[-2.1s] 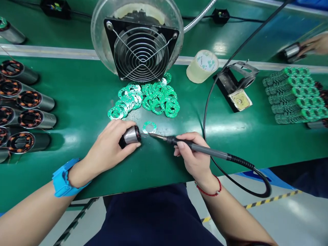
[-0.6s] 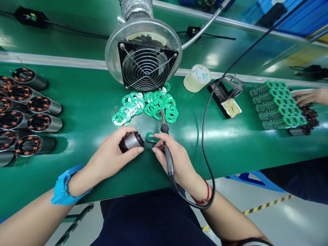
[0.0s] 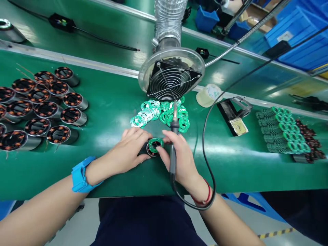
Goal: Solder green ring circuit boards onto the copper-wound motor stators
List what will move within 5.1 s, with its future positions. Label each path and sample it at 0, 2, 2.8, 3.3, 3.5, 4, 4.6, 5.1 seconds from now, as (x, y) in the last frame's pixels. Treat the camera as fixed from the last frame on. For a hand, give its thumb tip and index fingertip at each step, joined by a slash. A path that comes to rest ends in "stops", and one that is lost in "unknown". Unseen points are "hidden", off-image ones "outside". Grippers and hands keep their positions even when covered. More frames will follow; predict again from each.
soldering iron: (174, 143) hidden (169, 151) (178, 160) (200, 160) (199, 165) (196, 160) (169, 152)
left hand: (147, 152)/(152, 142) (147, 140)/(146, 141) (153, 142)/(148, 143) (150, 142)/(148, 144) stops

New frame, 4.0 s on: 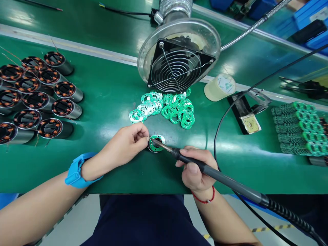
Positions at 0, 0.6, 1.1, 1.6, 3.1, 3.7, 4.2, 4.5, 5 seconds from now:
soldering iron: (205, 169) (202, 164) (170, 151) (171, 162) (173, 146) (185, 155) (197, 173) (184, 174) (181, 157)
copper-wound motor stator: (156, 145) (156, 145) (156, 145) (155, 147) (155, 145) (151, 146) (154, 157) (149, 149) (149, 145)
green ring circuit board: (157, 143) (156, 142) (158, 143) (156, 148) (157, 144) (152, 146) (153, 169) (150, 157) (148, 150)
left hand: (147, 139)/(146, 141) (147, 139)/(147, 142) (148, 140)/(148, 141) (154, 141)/(152, 144) (147, 135)/(147, 140) (157, 146)/(164, 142) (143, 154)/(161, 138) (150, 157)/(151, 132) (149, 144)/(157, 135)
right hand: (190, 164)/(180, 153) (189, 163)/(188, 145) (159, 150)/(153, 132) (156, 155)/(154, 142) (157, 153)/(159, 131) (166, 150)/(165, 142) (167, 164)/(174, 144) (159, 164)/(171, 147) (164, 149)/(159, 146)

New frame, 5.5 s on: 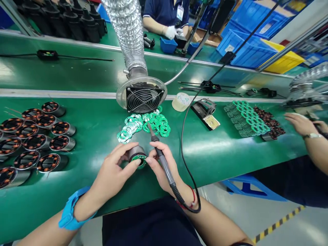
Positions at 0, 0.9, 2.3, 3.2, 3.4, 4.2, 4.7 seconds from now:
soldering iron: (161, 157) (153, 156) (202, 163) (192, 126) (195, 122) (185, 140) (151, 151)
copper-wound motor stator: (136, 154) (128, 152) (191, 170) (110, 75) (111, 74) (86, 82) (86, 82)
green ring circuit board: (138, 161) (131, 157) (194, 170) (111, 70) (112, 70) (84, 78) (84, 78)
copper-wound motor stator: (62, 143) (62, 143) (62, 143) hidden hidden (106, 153) (129, 160)
left hand: (137, 157)/(139, 145) (132, 159)/(137, 145) (181, 175)/(177, 176) (114, 76)/(112, 82) (116, 73)/(113, 80) (95, 156)/(106, 155) (131, 163)/(132, 154)
right hand: (146, 160)/(150, 144) (146, 153)/(137, 148) (189, 177)/(190, 159) (184, 119)/(182, 113) (189, 117)/(186, 113) (173, 137)/(169, 132) (139, 158)/(140, 143)

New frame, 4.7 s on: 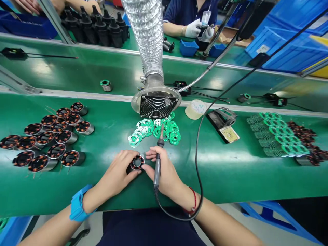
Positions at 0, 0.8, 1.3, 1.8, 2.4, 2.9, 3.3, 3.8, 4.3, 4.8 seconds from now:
soldering iron: (158, 159) (167, 150) (193, 170) (192, 170) (191, 169) (178, 163) (171, 157) (160, 158) (160, 159) (178, 165)
copper-wound motor stator: (137, 163) (142, 154) (147, 154) (148, 152) (147, 152) (146, 154) (148, 158) stops
green ring circuit board: hidden (160, 150) (162, 150) (162, 150) (162, 150) (162, 150) (152, 157) (150, 157) stops
green ring circuit board: hidden hidden hidden hidden hidden (166, 151) hidden hidden hidden (157, 148)
left hand: (138, 166)/(140, 158) (146, 159)/(149, 148) (150, 156)/(153, 148) (149, 153)/(155, 146) (149, 152)/(155, 148) (151, 159)/(151, 149) (150, 164)/(152, 153) (141, 153)/(140, 158) (148, 152)/(147, 154) (144, 150)/(144, 153)
right hand: (146, 164)/(149, 149) (162, 153)/(158, 142) (178, 163)/(178, 159) (177, 163)/(177, 161) (179, 163)/(180, 155) (165, 161)/(168, 149) (158, 155)/(158, 145) (150, 162)/(146, 148) (153, 162)/(146, 151) (169, 163)/(166, 152)

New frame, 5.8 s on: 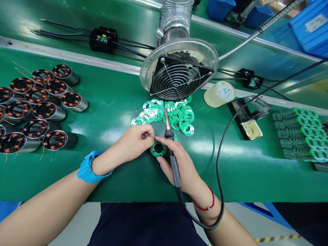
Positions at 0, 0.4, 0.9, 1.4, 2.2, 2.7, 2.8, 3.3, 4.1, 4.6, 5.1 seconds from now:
soldering iron: (172, 154) (173, 147) (173, 159) (203, 174) (171, 151) (170, 150) (171, 148) (169, 148) (169, 147) (168, 149) (171, 159)
left hand: (152, 139)/(151, 141) (148, 142)/(147, 146) (153, 141)/(153, 145) (148, 141)/(148, 145) (148, 146)/(152, 143) (153, 140)/(152, 144) (151, 137)/(150, 140) (146, 139)/(146, 142) (146, 136)/(147, 142) (149, 137)/(147, 133) (153, 140)/(150, 145)
right hand: (160, 155)/(156, 139) (156, 151)/(158, 135) (163, 153)/(156, 141) (190, 168)/(180, 155) (160, 151)/(156, 134) (153, 152)/(156, 133) (154, 152)/(157, 134) (153, 152)/(157, 135) (153, 152)/(156, 135) (153, 152)/(156, 134) (160, 154)/(156, 139)

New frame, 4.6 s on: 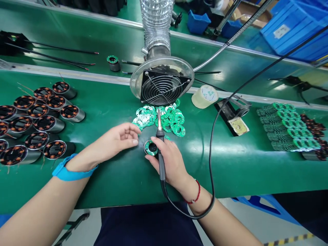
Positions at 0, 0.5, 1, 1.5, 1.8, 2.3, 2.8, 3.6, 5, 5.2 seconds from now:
soldering iron: (160, 149) (161, 158) (188, 168) (170, 152) (167, 149) (166, 149) (175, 157) (183, 150) (181, 160) (173, 152)
copper-wound motor stator: (151, 148) (150, 148) (151, 149) (151, 148) (151, 148) (150, 150) (149, 151) (150, 148) (152, 156) (151, 145)
green ring circuit board: (151, 147) (150, 148) (151, 147) (152, 147) (152, 147) (152, 148) (149, 149) (152, 158) (152, 157) (153, 155)
left hand: (142, 140)/(140, 136) (146, 142)/(143, 147) (142, 141)/(141, 146) (141, 141)/(141, 147) (149, 146)/(149, 144) (149, 146)/(150, 145) (153, 148)/(159, 146) (141, 150)/(152, 138) (154, 154)/(158, 146) (144, 152)/(155, 132)
right hand: (147, 153)/(148, 136) (153, 154)/(146, 141) (176, 164)/(166, 156) (160, 153)/(156, 139) (154, 155)/(153, 139) (151, 157)/(153, 135) (157, 155)/(159, 142) (164, 151)/(166, 138) (167, 150)/(160, 148) (166, 147)/(160, 142)

